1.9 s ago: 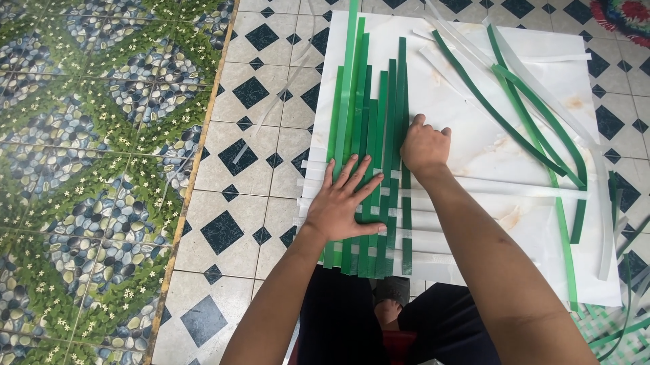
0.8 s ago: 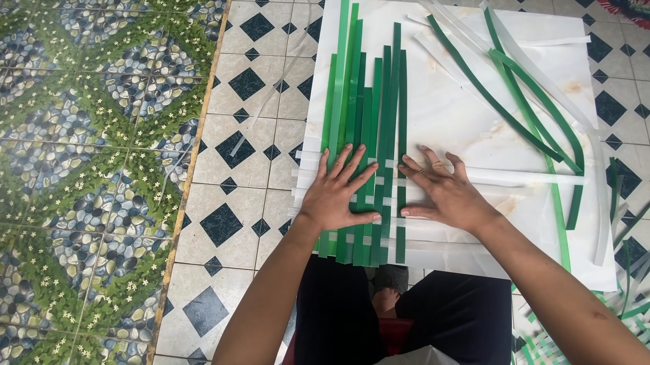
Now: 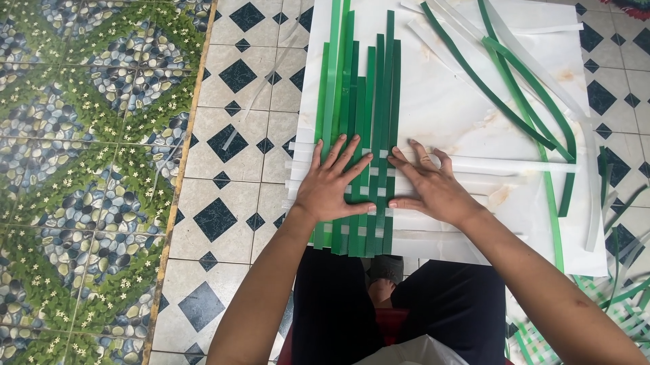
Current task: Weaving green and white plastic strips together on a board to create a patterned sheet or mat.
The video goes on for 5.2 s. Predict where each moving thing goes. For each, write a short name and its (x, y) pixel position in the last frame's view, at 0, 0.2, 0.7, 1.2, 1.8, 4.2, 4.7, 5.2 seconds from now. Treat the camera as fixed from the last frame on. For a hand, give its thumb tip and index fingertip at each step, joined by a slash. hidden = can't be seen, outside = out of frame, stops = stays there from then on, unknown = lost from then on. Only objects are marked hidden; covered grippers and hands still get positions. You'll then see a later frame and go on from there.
left hand: (376, 210)/(374, 156) (378, 206)/(377, 154) (349, 201)/(341, 168) outside/(381, 351) (380, 323)/(378, 332) (377, 169)/(376, 164) unknown
right hand: (387, 207)/(390, 160) (388, 205)/(392, 159) (422, 219)/(435, 177) (394, 357)/(392, 342) (397, 327)/(384, 304) (469, 333)/(469, 319) (469, 332)/(468, 320) (470, 339)/(469, 325)

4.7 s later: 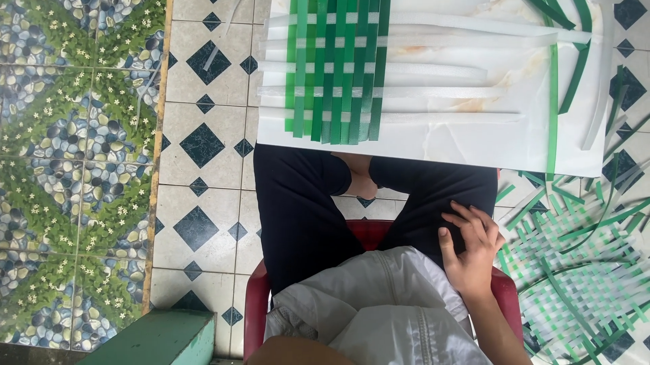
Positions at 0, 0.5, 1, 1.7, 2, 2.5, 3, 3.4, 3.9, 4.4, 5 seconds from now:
long translucent white strip: (606, 56) (606, 56) (606, 56) outside outside outside (458, 178) outside outside outside outside
right hand: (442, 228)/(443, 218) (442, 233)/(443, 222) (447, 228)/(444, 222) (610, 104)/(623, 102) (624, 92)/(621, 94) outside outside outside outside outside/(623, 22) outside

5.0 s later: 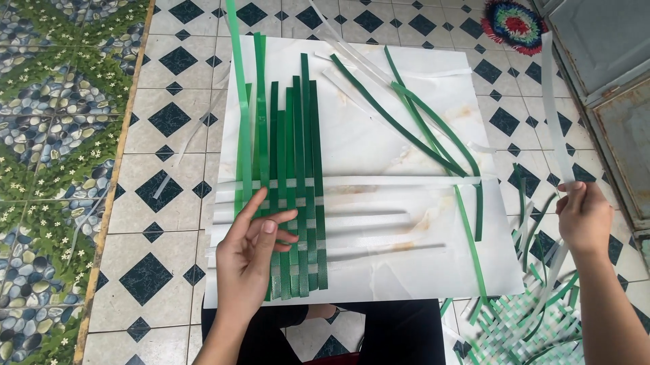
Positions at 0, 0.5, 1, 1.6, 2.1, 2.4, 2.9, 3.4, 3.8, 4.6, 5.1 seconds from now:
long translucent white strip: (569, 182) (500, 167) (500, 145) (490, 149) (477, 144) stops
short translucent white strip: (353, 101) (353, 101) (353, 101) (353, 101) (353, 101) (353, 101) (374, 115) (379, 127) (373, 131) (328, 150) (308, 164)
left hand: (271, 226)/(264, 189) (230, 295)/(215, 264) (271, 294)/(258, 265) (265, 292)/(258, 264) (268, 293)/(261, 265) (273, 294)/(267, 268) (267, 294)/(263, 271) (270, 296)/(266, 275) (272, 298)/(269, 276) (276, 309)/(273, 282) (282, 310)/(281, 283)
right hand: (578, 180)/(558, 192) (507, 168)/(503, 171) (505, 144)/(504, 145) (495, 157)/(496, 154) (510, 126)/(501, 124) (432, 162)/(439, 146) (436, 139)/(438, 127) (412, 144)/(413, 143) (399, 145)/(406, 144) (363, 158)/(361, 152) (344, 153)/(338, 151)

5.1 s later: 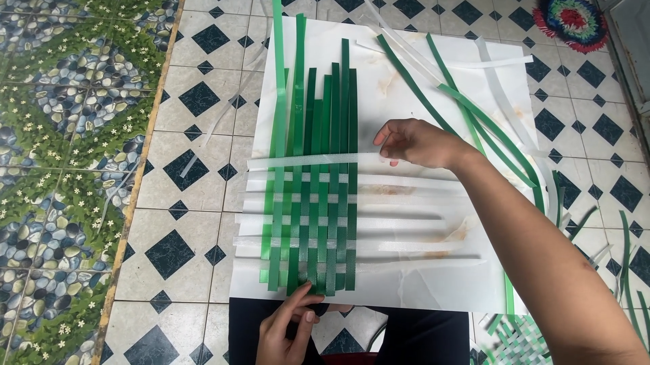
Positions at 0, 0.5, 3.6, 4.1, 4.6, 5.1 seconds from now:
short translucent white strip: (340, 158) (358, 139) hidden (495, 86) stops
translucent white plastic strip: (414, 59) (414, 59) (410, 63) (389, 163) (409, 142) (509, 176)
left hand: (310, 312)/(309, 283) (307, 312)/(306, 285) (343, 333)/(342, 316) stops
right hand: (385, 152)/(378, 149) (422, 147)/(406, 147) (420, 68)/(405, 63) (356, 165)/(345, 154) (396, 139)/(382, 121) (460, 180)/(482, 188)

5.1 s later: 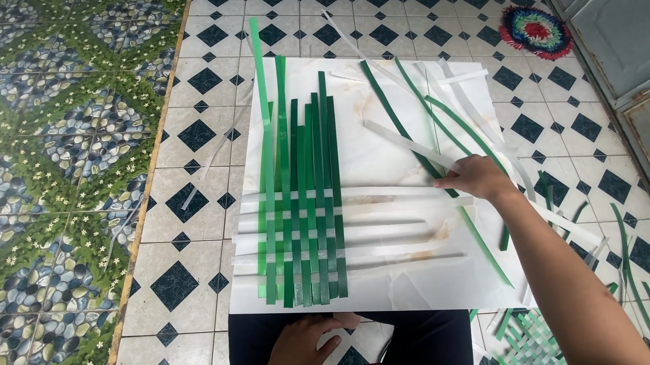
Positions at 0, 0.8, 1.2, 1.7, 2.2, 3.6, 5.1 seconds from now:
translucent white plastic strip: (477, 176) (531, 192) (521, 234) (546, 219) (524, 242) (449, 219) (412, 173)
dark green curved plastic strip: (405, 136) (461, 141) (445, 148) stops
left hand: (338, 338)/(342, 326) (338, 335)/(341, 323) (339, 337)/(339, 323) (343, 342)/(345, 327) (355, 326)/(361, 322) (332, 238)/(310, 204) (332, 215)/(315, 209)
right hand: (433, 184)/(454, 189) (505, 194)/(512, 200) (488, 229)/(513, 240) (547, 214)/(525, 224) (530, 248)/(521, 256) (418, 208)/(438, 231) (390, 172)/(406, 186)

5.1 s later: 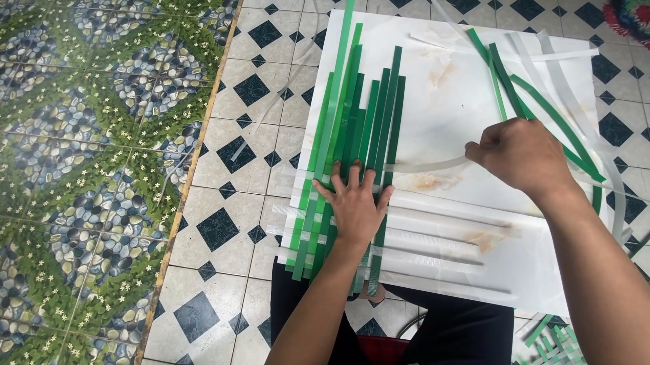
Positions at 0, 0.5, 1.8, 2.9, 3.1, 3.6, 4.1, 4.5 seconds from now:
translucent white plastic strip: (498, 154) (491, 149) (419, 213) (422, 208) (424, 208) (428, 206) (427, 206) (423, 208)
left hand: (392, 187)/(373, 178) (394, 188)/(373, 179) (390, 197)/(374, 180) (373, 170)/(375, 159) (370, 171)/(374, 162) (395, 177)/(379, 158) (393, 178)/(378, 157) (375, 167)/(370, 161)
right hand: (470, 149)/(486, 168) (451, 141)/(463, 158) (382, 234)/(406, 210) (390, 208)/(401, 172) (390, 204)/(402, 172) (400, 191)/(406, 171) (403, 192)/(405, 171) (400, 199)/(396, 180)

